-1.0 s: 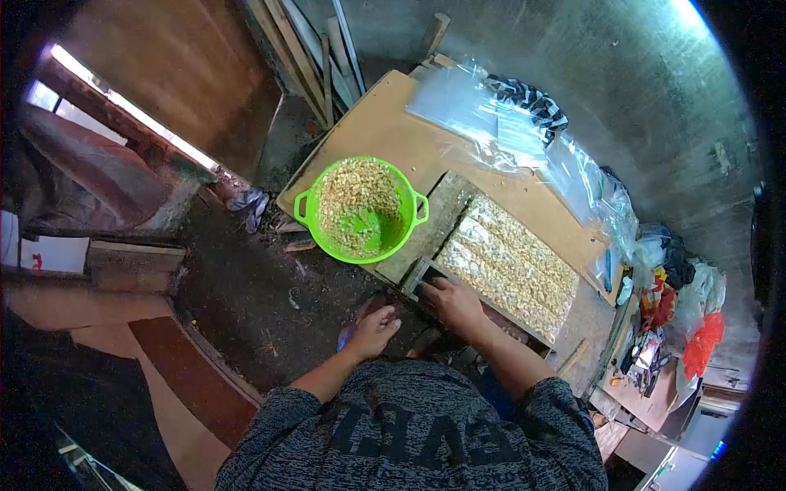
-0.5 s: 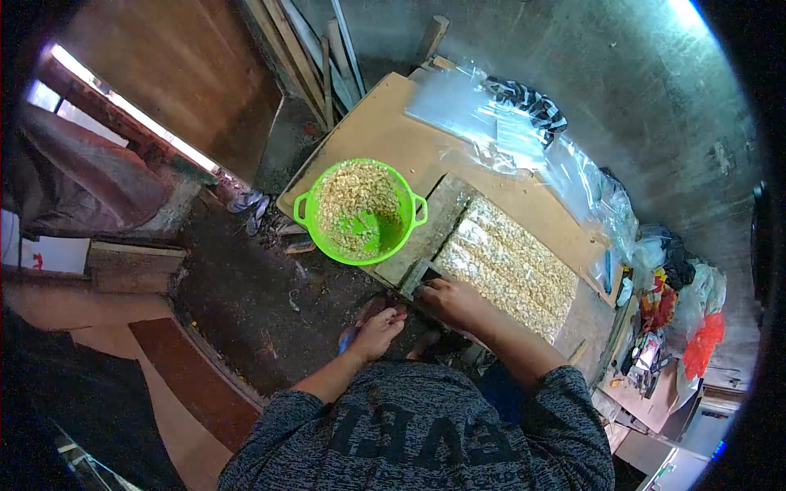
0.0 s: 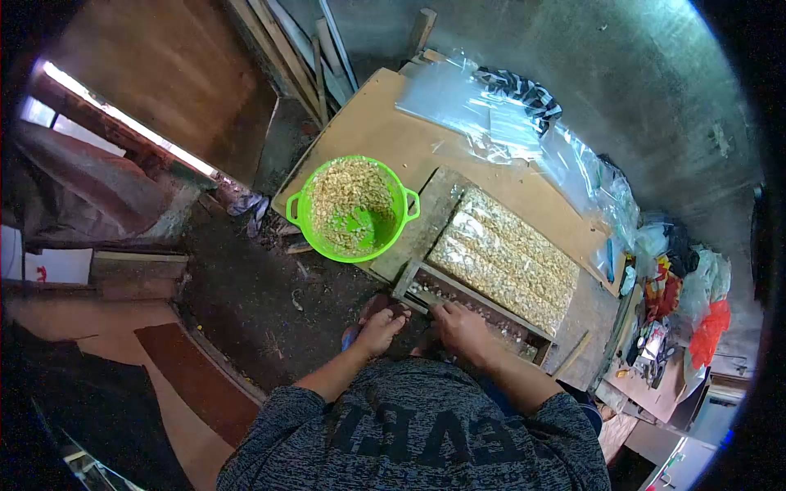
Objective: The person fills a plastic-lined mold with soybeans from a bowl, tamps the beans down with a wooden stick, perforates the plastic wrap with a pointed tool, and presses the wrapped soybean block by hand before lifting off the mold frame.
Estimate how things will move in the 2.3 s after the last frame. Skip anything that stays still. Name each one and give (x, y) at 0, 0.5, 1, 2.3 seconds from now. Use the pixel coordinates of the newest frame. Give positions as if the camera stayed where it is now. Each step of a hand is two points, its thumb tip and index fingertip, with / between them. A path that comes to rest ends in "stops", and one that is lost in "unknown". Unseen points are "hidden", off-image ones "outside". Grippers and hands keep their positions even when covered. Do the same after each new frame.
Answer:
left hand: (403, 318)/(407, 312) (413, 314)/(410, 288) (400, 290)/(414, 278) (395, 303)/(394, 294)
right hand: (432, 344)/(435, 309) (449, 327)/(450, 312) (444, 334)/(442, 314) (443, 332)/(441, 310)

